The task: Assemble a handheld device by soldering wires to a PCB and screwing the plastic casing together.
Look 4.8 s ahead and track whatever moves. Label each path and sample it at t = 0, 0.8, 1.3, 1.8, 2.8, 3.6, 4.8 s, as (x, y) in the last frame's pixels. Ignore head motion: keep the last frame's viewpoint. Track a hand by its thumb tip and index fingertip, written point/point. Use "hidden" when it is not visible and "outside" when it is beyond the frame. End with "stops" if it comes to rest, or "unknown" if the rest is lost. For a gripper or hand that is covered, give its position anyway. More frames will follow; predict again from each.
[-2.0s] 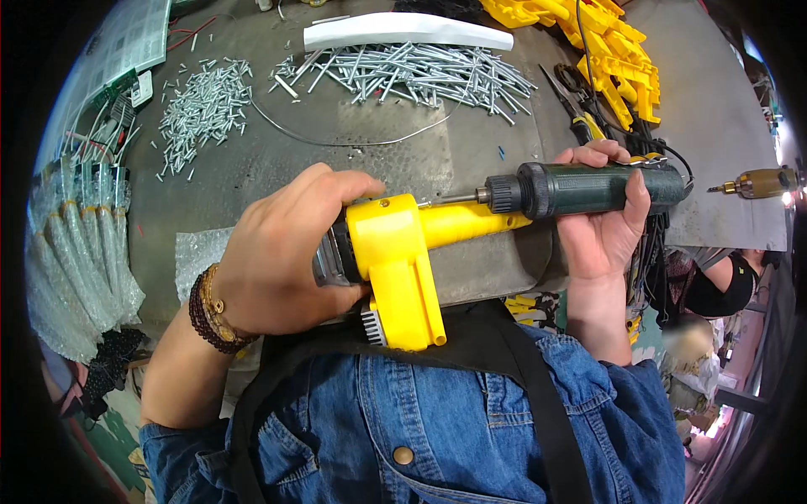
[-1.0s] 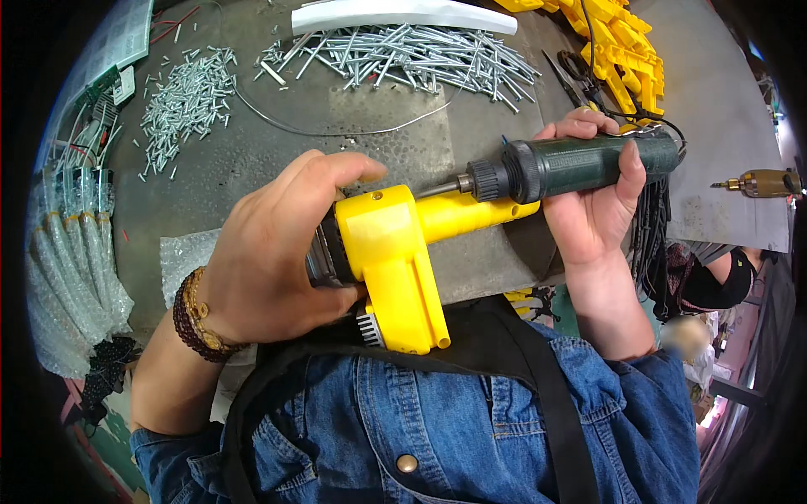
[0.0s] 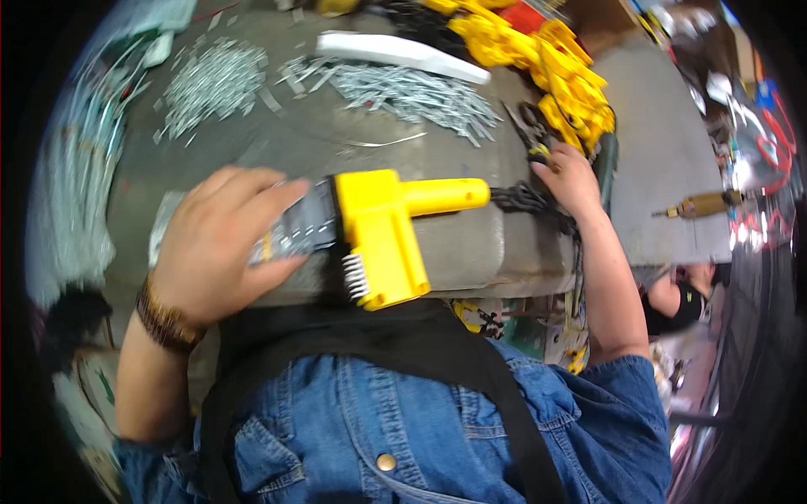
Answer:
assembled yellow device with cord and wrapped blade: (375, 217) (348, 240) (396, 220) (150, 133) (200, 136) (191, 136) (177, 134)
yellow-handled scissors: (531, 141) (612, 210) (547, 130) stops
left hand: (281, 258)/(295, 183) (275, 250)/(252, 127) (274, 275)/(284, 193) (112, 226)/(115, 189) unknown
right hand: (541, 166)/(553, 162) (496, 277)/(497, 235) (560, 221)/(563, 204) outside outside outside outside

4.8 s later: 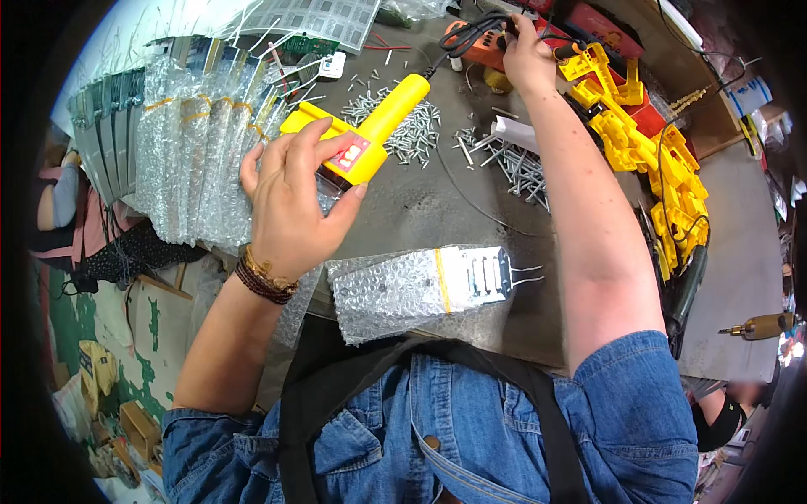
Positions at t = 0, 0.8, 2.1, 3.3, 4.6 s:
bubble-wrapped metal blade with white wires: (422, 290) (422, 290) (422, 290) (434, 275) (435, 280)
left hand: (351, 186)/(332, 124) (349, 219)/(327, 144) (329, 253)/(290, 182) (266, 358)/(261, 342) (518, 298)/(514, 289)
right hand: (509, 34)/(515, 17) (510, 37)/(515, 19) (508, 24)/(515, 11) (519, 296)/(511, 232) (557, 315)/(548, 300)

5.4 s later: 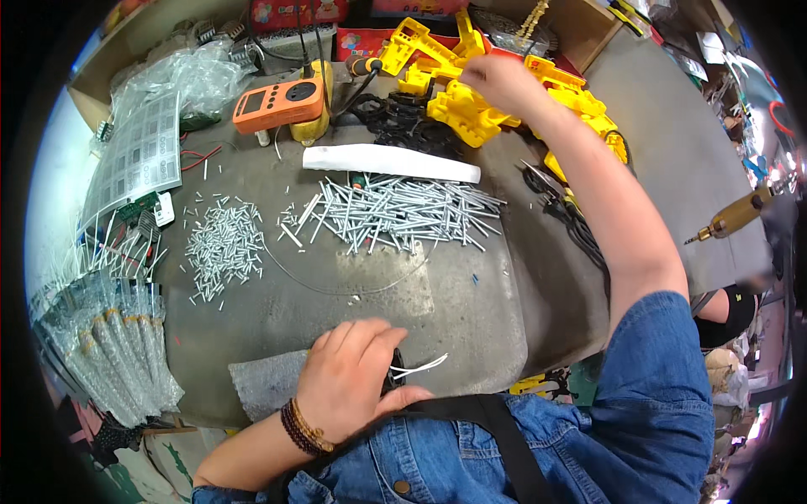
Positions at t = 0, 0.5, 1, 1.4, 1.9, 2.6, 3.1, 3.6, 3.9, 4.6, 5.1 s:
bubble-wrapped metal blade with white wires: (300, 382) (290, 382) (264, 425) (264, 425) (264, 425) (264, 425) (264, 425) (264, 425) (264, 425) (264, 425) (294, 398)
yellow plastic casing with handle: (469, 40) (444, 47) (406, 465) (349, 477) (337, 488) outside outside outside outside (465, 411) (434, 379)
long silver screw: hidden hidden hidden hidden (420, 393) (392, 432) hidden hidden hidden (425, 384) hidden
long silver screw: hidden hidden hidden hidden (442, 382) (511, 481) (436, 463) (430, 444) (408, 430) (410, 338) hidden
left hand: (420, 388)/(398, 341) (423, 402)/(399, 355) (388, 421)/(376, 376) (344, 448)/(300, 391) (322, 416)/(320, 362) (347, 457)/(317, 383) (399, 455)/(380, 404) (406, 443)/(377, 395) (398, 434)/(356, 371) (401, 432)/(368, 311) (397, 396)/(386, 335)
right hand: (460, 89)/(465, 87) (492, 69)/(502, 58) (484, 273)/(473, 266) (493, 238)/(499, 231) (462, 373)/(458, 369) (470, 481)/(491, 478) (427, 460)/(423, 464) (444, 447)/(451, 430) (443, 436)/(429, 422) (520, 346)/(494, 334) (480, 349)/(458, 337)

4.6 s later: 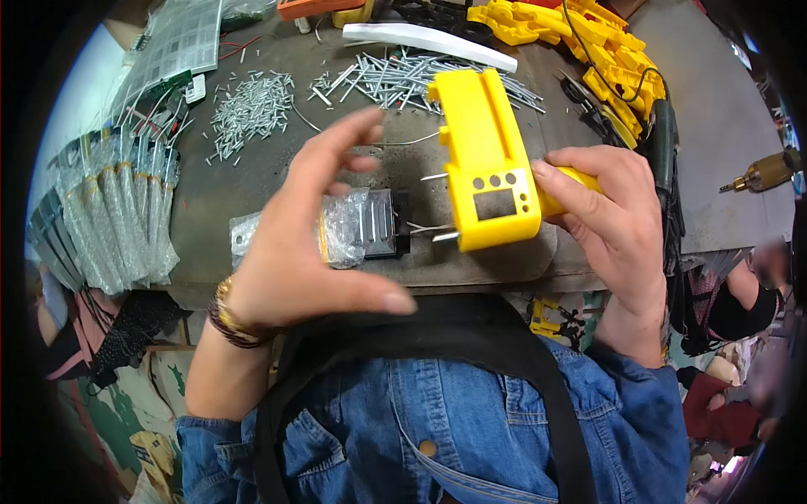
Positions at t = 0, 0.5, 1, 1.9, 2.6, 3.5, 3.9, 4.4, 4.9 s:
dark green electric screwdriver: (663, 145) (663, 145) (667, 148) (665, 255) (607, 236) (603, 244) (599, 243) (605, 234) (616, 229)
bubble-wrapped metal blade with white wires: (334, 231) (289, 241) (305, 237) (300, 248) (306, 244) (316, 238) (318, 235) (289, 226) (357, 251)
yellow plastic casing with handle: (498, 183) (445, 205) (454, 223) (448, 217) (446, 224) (447, 224) (445, 225) (444, 217) (440, 223)
left hand: (406, 284)/(394, 127) (410, 269)/(409, 184) (458, 266)/(461, 204) (460, 255)/(460, 199) (453, 249)/(458, 200) (450, 243)/(460, 200) (448, 242)/(459, 198) (408, 219)/(397, 134) (404, 227)/(408, 146)
right hand: (558, 212)/(531, 176) (510, 224)/(488, 200) (660, 160)/(680, 143) (697, 287)/(697, 204) (646, 242)/(642, 192) (647, 251)/(641, 202) (638, 258)/(634, 208) (671, 255)/(669, 183) (702, 276)/(700, 199)

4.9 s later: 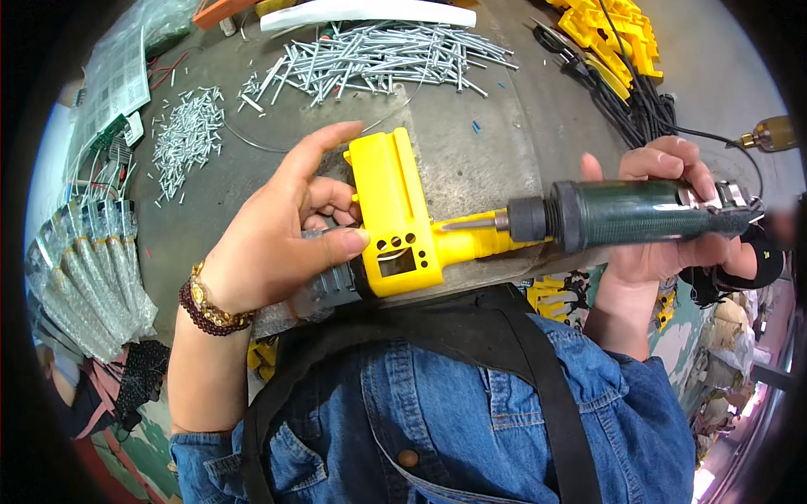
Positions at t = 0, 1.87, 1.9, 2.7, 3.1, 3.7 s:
dark green electric screwdriver: (618, 212) (591, 177) (593, 179) (639, 82) (644, 127) (644, 127)
bubble-wrapped metal blade with white wires: (309, 287) (287, 276) (285, 280) (270, 309) stops
white strip of green round stickers: (368, 11) (368, 11) (368, 11) outside (292, 144) (274, 154)
left hand: (360, 244)/(350, 141) (380, 318)/(363, 123) (381, 319)/(364, 123) (249, 32)/outside (216, 138)/(223, 131) (276, 166)/(305, 166)
right hand: (721, 272)/(722, 181) (684, 179)/(665, 130) (689, 185)/(672, 132) (614, 90)/(632, 45) (421, 118)/(416, 58) (380, 157)/(365, 126)

